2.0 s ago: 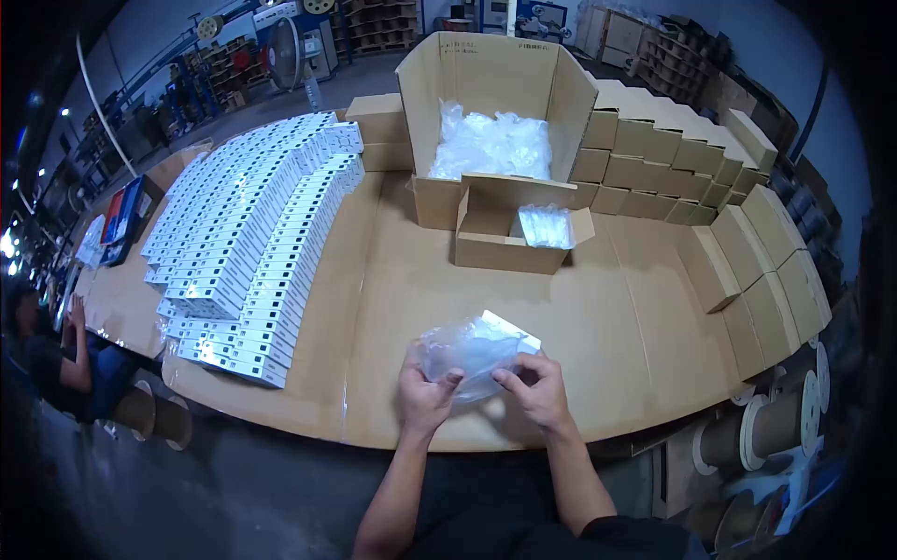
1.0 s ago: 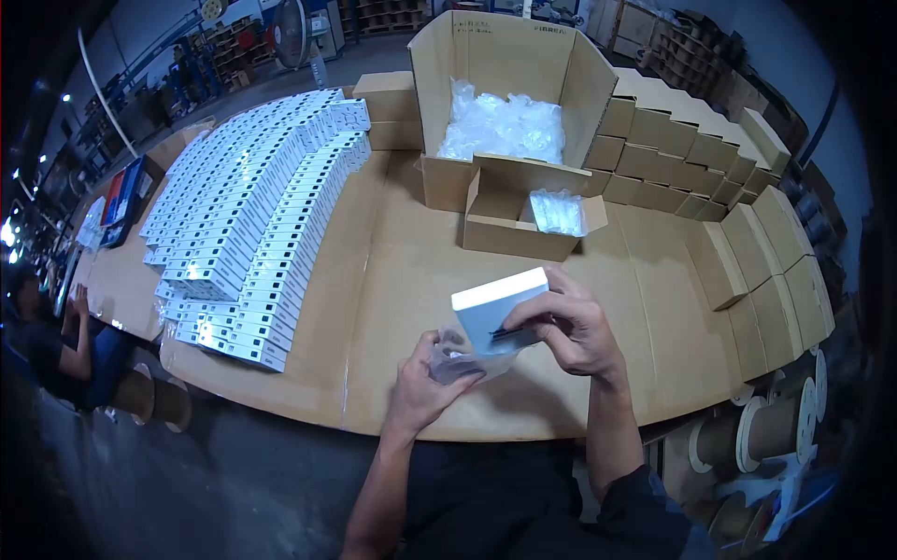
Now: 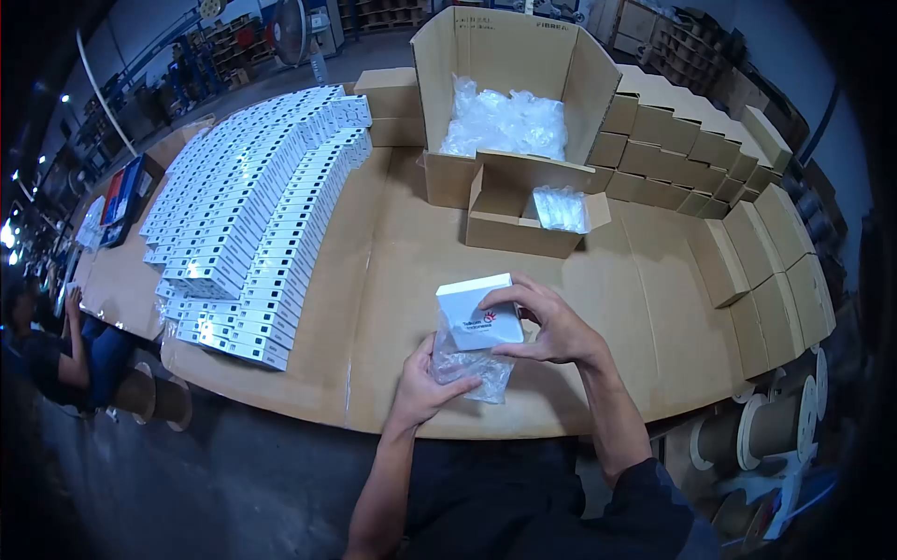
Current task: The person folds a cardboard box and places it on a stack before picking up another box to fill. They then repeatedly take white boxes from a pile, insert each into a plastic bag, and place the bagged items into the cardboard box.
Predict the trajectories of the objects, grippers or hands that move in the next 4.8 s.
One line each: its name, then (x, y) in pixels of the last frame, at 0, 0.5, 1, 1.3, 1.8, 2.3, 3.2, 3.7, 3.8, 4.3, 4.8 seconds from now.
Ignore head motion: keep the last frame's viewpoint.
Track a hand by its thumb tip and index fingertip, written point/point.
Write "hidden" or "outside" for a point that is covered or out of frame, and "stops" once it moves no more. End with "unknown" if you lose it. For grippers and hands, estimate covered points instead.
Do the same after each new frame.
small white box: (481, 314) (486, 308) (465, 318) (466, 323) (475, 340) (477, 344) (484, 346) (492, 347) (491, 341) (577, 217) (536, 194)
clear plastic bag: (471, 367) (477, 355) (467, 350) (465, 348) (472, 335) (473, 340) (478, 344) (487, 348) (487, 342) (575, 212) (535, 191)
left hand: (482, 380)/(464, 333) (487, 372)/(465, 329) (435, 334)/(448, 323) (423, 335)/(444, 323) (442, 333)/(452, 313) (443, 327)/(455, 328) (431, 331)/(412, 313) (470, 361)/(461, 334) (474, 353)/(465, 326) (524, 243)/(524, 212) (498, 268)/(523, 233)
right hand: (500, 355)/(483, 308) (535, 283)/(495, 293) (508, 318)/(506, 287) (503, 324)/(502, 318) (512, 317)/(512, 316) (512, 327)/(514, 317) (498, 358)/(497, 337) (513, 350)/(507, 330) (518, 351)/(512, 334) (596, 240)/(605, 238) (538, 212)/(544, 207)

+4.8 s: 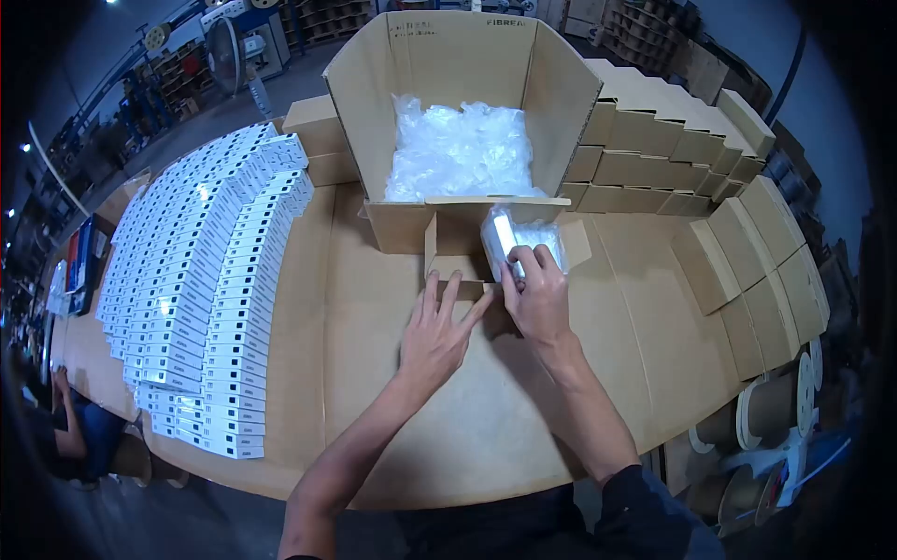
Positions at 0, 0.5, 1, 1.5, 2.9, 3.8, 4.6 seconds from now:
small white box: hidden hidden (268, 154) (279, 149) (475, 102) (515, 114) (535, 424)
clear plastic bag: hidden hidden hidden hidden (443, 122) (450, 174) (474, 453)
left hand: (466, 330)/(491, 291) (466, 329)/(490, 294) (317, 257)/(306, 231) (273, 157)/(275, 133) (442, 129)/(444, 121) (400, 140)/(390, 140) (432, 464)/(414, 463)
right hand: (506, 265)/(513, 260) (502, 268)/(509, 269) (447, 271)/(450, 233) (315, 163)/(320, 132) (458, 134)/(462, 123) (490, 138)/(483, 148) (511, 438)/(512, 430)

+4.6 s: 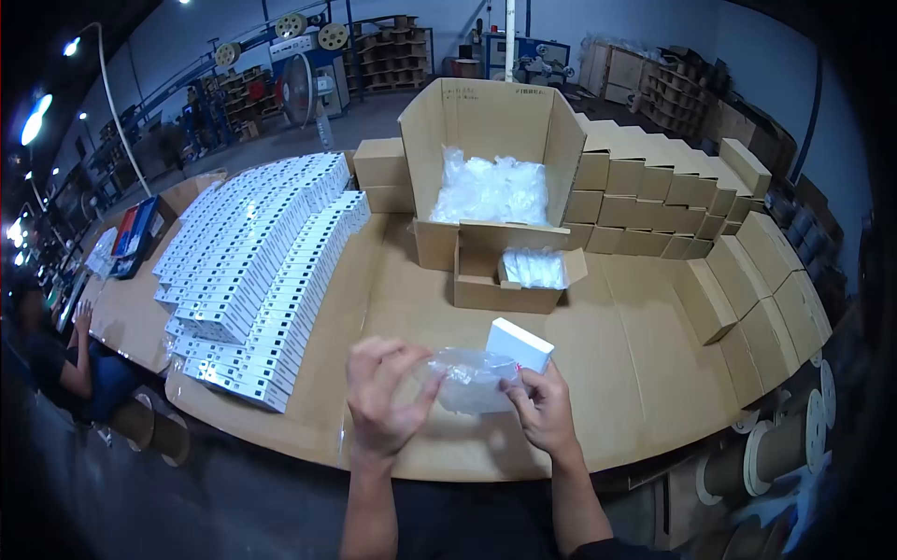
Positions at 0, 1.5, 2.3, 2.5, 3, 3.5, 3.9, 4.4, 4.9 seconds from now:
small white box: (517, 351) (511, 359) (459, 340) (446, 338) (444, 348) (459, 355) (452, 369) (437, 378) (438, 385)
clear plastic bag: (471, 381) (459, 387) (465, 402) (463, 401) (447, 408) (450, 408) (456, 411) (438, 410) (440, 412)
left hand: (437, 375)/(425, 353) (473, 401)/(464, 382) (464, 419)/(457, 399) (464, 422)/(458, 402) (462, 418)/(455, 400) (452, 420)/(440, 396) (457, 428)/(448, 398) (418, 399)/(428, 388) (406, 397)/(422, 386)
right hand: (503, 387)/(505, 382) (503, 390)/(504, 387) (493, 354)/(482, 348) (486, 353)/(468, 356) (464, 354)/(469, 330) (490, 352)/(504, 339) (472, 366)/(481, 351) (472, 379)/(469, 365) (475, 391)/(470, 383)

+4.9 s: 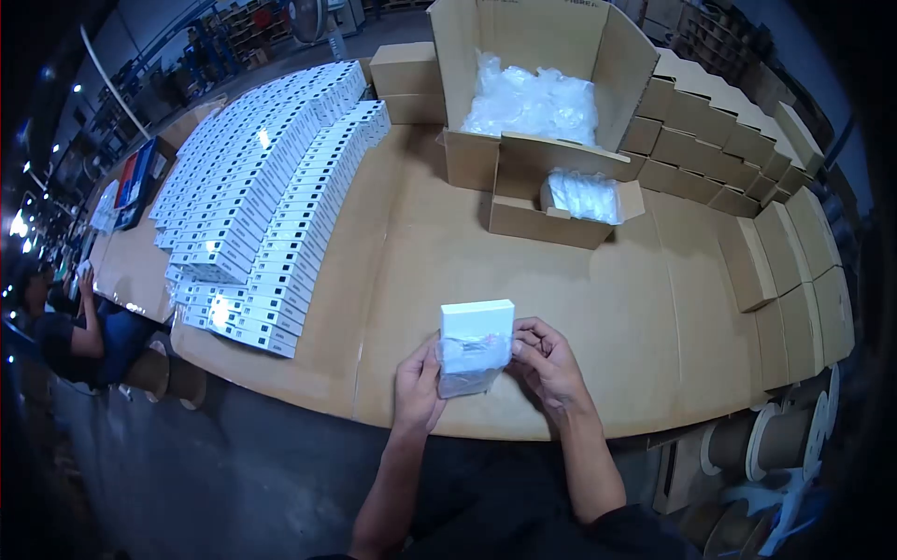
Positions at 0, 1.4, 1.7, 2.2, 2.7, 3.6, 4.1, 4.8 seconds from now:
small white box: (475, 337) (486, 342) (489, 343) (497, 345) (501, 347) (503, 354) (497, 339) (546, 164)
clear plastic bag: (472, 364) (483, 336) (485, 336) (494, 340) (497, 342) (499, 353) (493, 339) (544, 164)
left hand: (433, 344)/(451, 330) (435, 310)/(441, 307) (466, 331)/(466, 311) (459, 319)/(477, 331) (472, 335)/(485, 330) (457, 335)/(457, 315) (485, 350)/(490, 332) (507, 224)/(501, 202)
right hand: (515, 341)/(509, 330) (498, 360)/(514, 312) (510, 347)/(511, 331) (516, 342)/(525, 316) (516, 355)/(512, 342) (516, 369)/(515, 342) (529, 353)/(524, 336) (556, 185)/(564, 182)

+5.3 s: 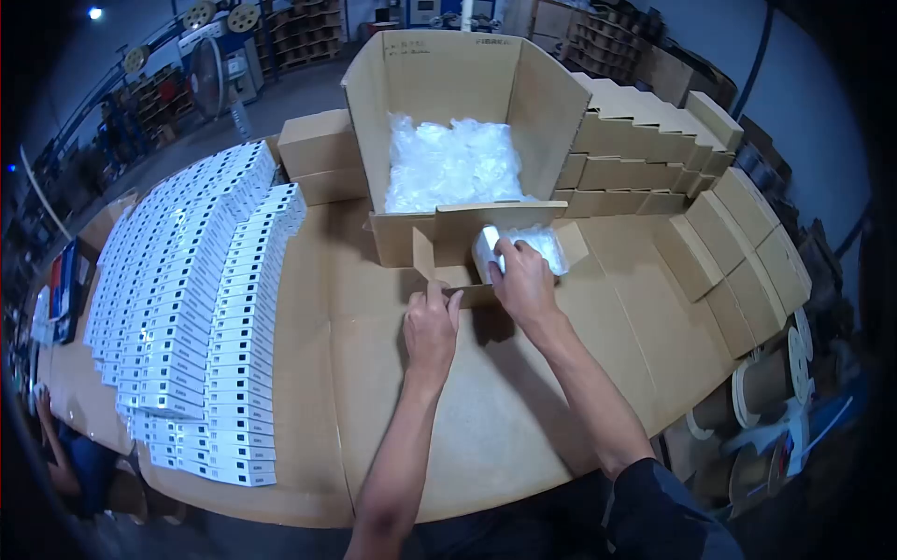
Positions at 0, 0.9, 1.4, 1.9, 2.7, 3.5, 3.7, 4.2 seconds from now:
small white box: (246, 477) (246, 477) (246, 477) (253, 491) (496, 238) (536, 130) (528, 203) (528, 386)
clear plastic bag: hidden hidden hidden hidden hidden (475, 141) (512, 236) (488, 409)
left hand: (459, 295)/(445, 290) (435, 331)/(439, 289) (257, 513)/(227, 493) (257, 517)/(243, 506) (418, 243)/(421, 219) (452, 117)/(444, 107) (480, 175)/(465, 171) (482, 413)/(482, 405)
right hand: (494, 264)/(501, 253) (501, 264)/(504, 244) (296, 481)/(253, 469) (286, 476)/(240, 461) (507, 252)/(486, 250) (512, 154)/(520, 124) (527, 222)/(529, 234) (528, 421)/(522, 422)

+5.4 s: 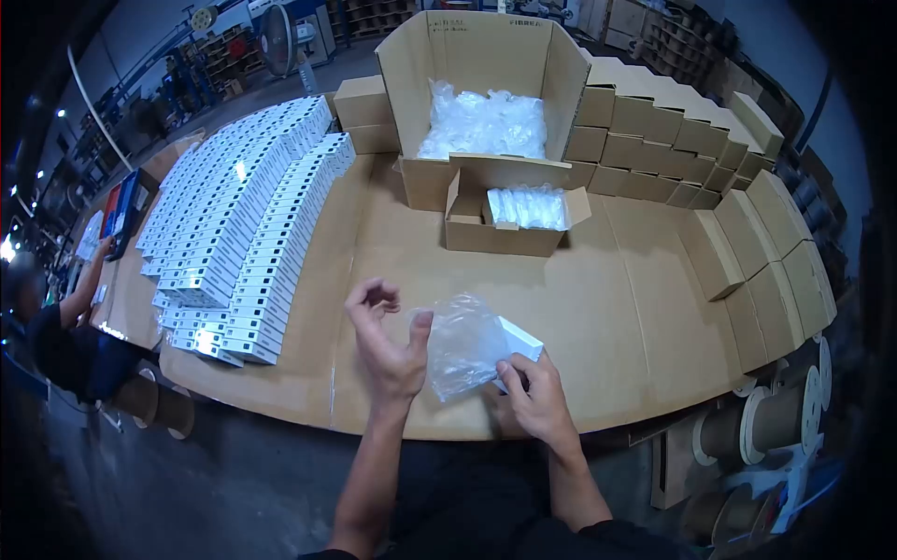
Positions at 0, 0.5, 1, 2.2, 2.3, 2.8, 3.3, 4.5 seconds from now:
small white box: (510, 351) (535, 319) (466, 323) (456, 343) (457, 350) (459, 355) (457, 360) (481, 242)
clear plastic bag: (462, 347) (456, 362) (458, 378) (451, 369) (453, 365) (454, 351) (452, 356) (478, 238)
left hand: (431, 307)/(378, 280) (466, 380)/(446, 353) (465, 387)/(451, 362) (413, 360)/(429, 347) (411, 358)/(428, 344) (427, 356)/(429, 329) (422, 347)/(438, 344) (439, 297)/(430, 252)
right hand: (500, 367)/(501, 370) (544, 327)/(548, 301) (484, 325)/(506, 308) (493, 350)/(488, 347) (493, 347)/(488, 344) (471, 360)/(475, 330) (498, 339)/(489, 328) (510, 260)/(515, 253)

